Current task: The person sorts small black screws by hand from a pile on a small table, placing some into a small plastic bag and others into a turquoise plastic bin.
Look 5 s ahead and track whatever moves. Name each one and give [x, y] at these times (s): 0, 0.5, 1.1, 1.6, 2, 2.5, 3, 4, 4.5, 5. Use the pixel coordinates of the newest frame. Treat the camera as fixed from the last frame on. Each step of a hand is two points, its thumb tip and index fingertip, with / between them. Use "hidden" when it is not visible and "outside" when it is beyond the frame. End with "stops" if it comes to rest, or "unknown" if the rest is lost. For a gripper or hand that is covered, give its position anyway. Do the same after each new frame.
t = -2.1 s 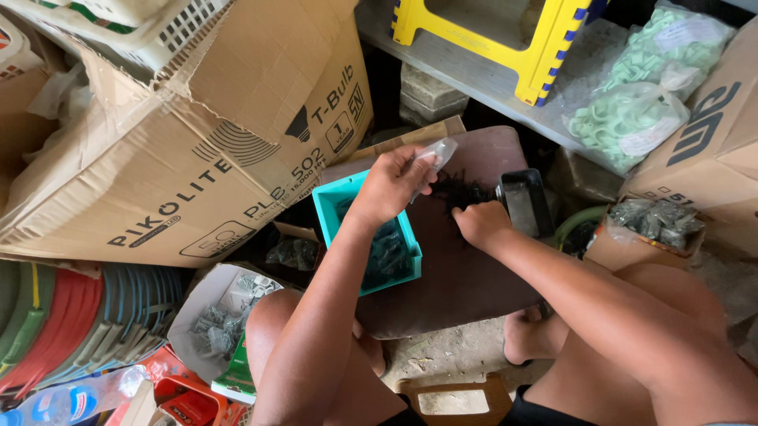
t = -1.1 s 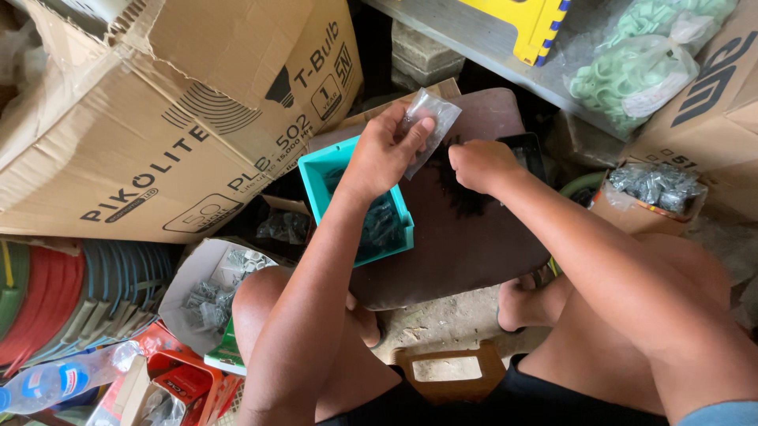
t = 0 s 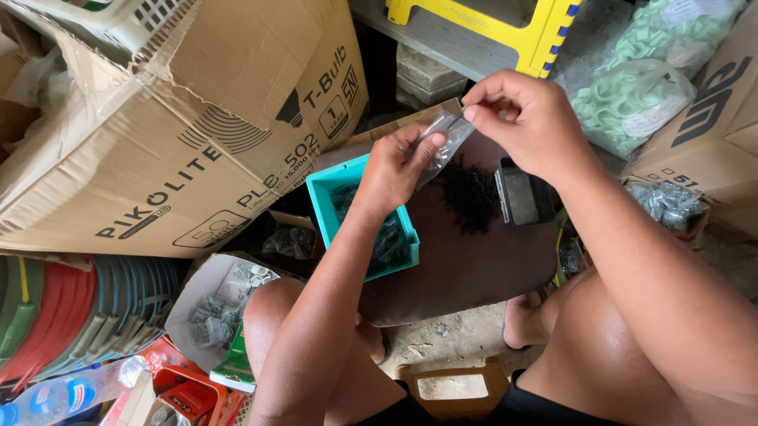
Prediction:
small clear plastic bag: [444, 141] [446, 145] [439, 151] [442, 123] [444, 127] [431, 118] [422, 115] [413, 112] [421, 114] [418, 117]
left hand: [442, 137]/[441, 149] [447, 141]/[447, 143] [453, 142]/[448, 138] [420, 126]/[435, 119] [419, 117]/[441, 111] [403, 115]/[416, 114] [392, 112]/[406, 110] [385, 109]/[396, 110] [393, 111]/[402, 111] [395, 112]/[404, 113]
right hand: [469, 111]/[468, 105] [467, 119]/[467, 110] [463, 133]/[463, 131] [481, 109]/[481, 110] [457, 137]/[459, 133] [487, 89]/[471, 97] [457, 195]/[455, 197] [474, 122]/[474, 111] [473, 94]/[473, 82] [450, 111]/[445, 100]

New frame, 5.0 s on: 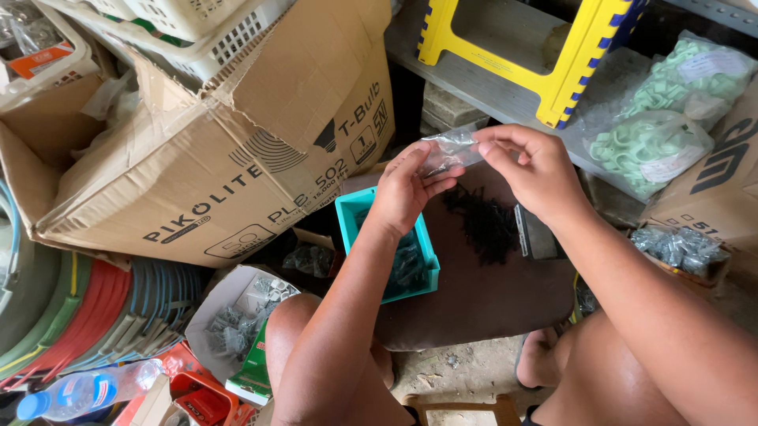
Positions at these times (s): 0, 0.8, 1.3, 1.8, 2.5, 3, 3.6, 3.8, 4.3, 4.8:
left hand: [428, 145]/[436, 147] [430, 147]/[438, 150] [431, 153]/[438, 153] [420, 146]/[427, 147] [412, 141]/[421, 141] [407, 138]/[415, 142] [414, 142]/[422, 146] [419, 143]/[430, 146] [424, 148]/[433, 152] [428, 148]/[437, 152]
right hand: [481, 148]/[477, 138] [468, 169]/[465, 156] [470, 170]/[471, 164] [474, 209]/[473, 214] [473, 221]/[474, 227] [467, 190]/[465, 187] [489, 137]/[488, 125] [470, 159]/[468, 150] [452, 179]/[447, 163] [455, 178]/[453, 164]

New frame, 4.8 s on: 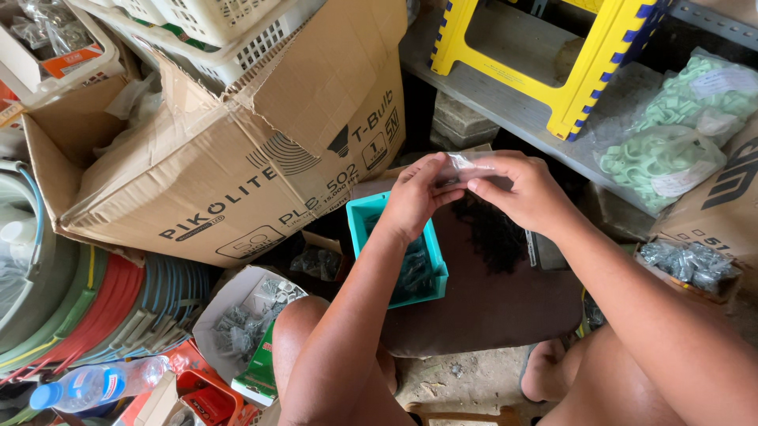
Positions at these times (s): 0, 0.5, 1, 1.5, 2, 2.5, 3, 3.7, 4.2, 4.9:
small clear plastic bag: [464, 168] [455, 161] [454, 160] [451, 158] [452, 158] [449, 155] [448, 157] [456, 158] [463, 165] [464, 170]
left hand: [442, 155]/[450, 160] [428, 148]/[436, 156] [423, 146]/[434, 153] [422, 144]/[431, 152] [421, 144]/[430, 153] [419, 142]/[428, 151] [418, 145]/[426, 152] [428, 148]/[435, 153] [439, 154]/[446, 156] [442, 155]/[450, 159]
right hand: [468, 185]/[467, 171] [492, 161]/[493, 154] [476, 234]/[473, 217] [477, 225]/[482, 231] [478, 230]/[481, 238] [484, 211]/[481, 222] [484, 171]/[485, 160] [500, 160]/[498, 138] [472, 192]/[468, 163] [475, 196]/[466, 179]

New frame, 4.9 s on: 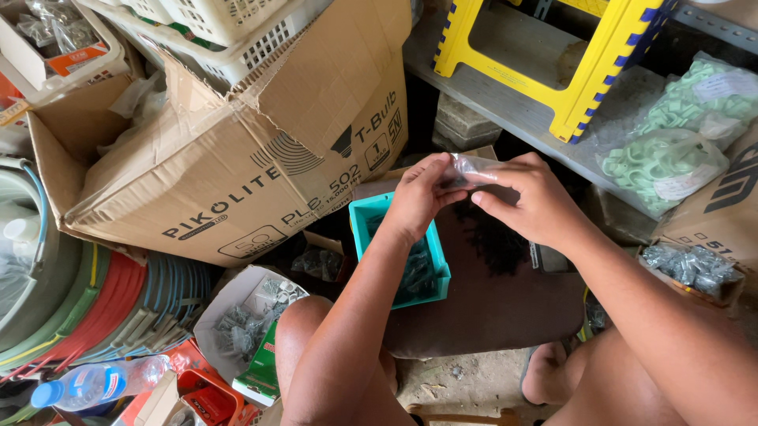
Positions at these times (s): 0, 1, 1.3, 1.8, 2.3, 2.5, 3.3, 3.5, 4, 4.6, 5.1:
small clear plastic bag: [468, 172] [455, 201] [464, 195] [454, 162] [453, 159] [459, 160] [462, 166] [463, 167] [452, 162] stops
left hand: [446, 156]/[453, 160] [444, 167]/[455, 173] [448, 169]/[457, 172] [424, 154]/[430, 157] [421, 154]/[430, 155] [427, 156]/[435, 156] [436, 158]/[444, 158] [433, 160]/[440, 161] [421, 154]/[431, 155] stops
right hand: [479, 197]/[470, 181] [477, 220]/[476, 202] [483, 233]/[481, 227] [500, 225]/[496, 232] [511, 148]/[514, 138] [516, 140]/[522, 129] [460, 187]/[452, 168] [474, 180]/[471, 167] [480, 187]/[479, 181] [472, 238]/[470, 238] [464, 211]/[467, 216]

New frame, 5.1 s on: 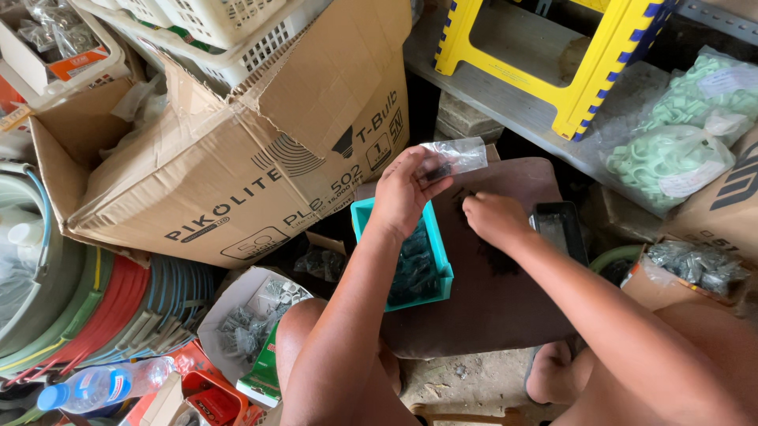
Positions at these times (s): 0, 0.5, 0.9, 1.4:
left hand: [419, 152]/[430, 153] [422, 152]/[434, 152] [435, 157]/[446, 158] [433, 158]/[442, 159]
right hand: [467, 211]/[469, 215] [521, 141]/[514, 131] [479, 179]/[472, 162] [482, 183]/[475, 165]

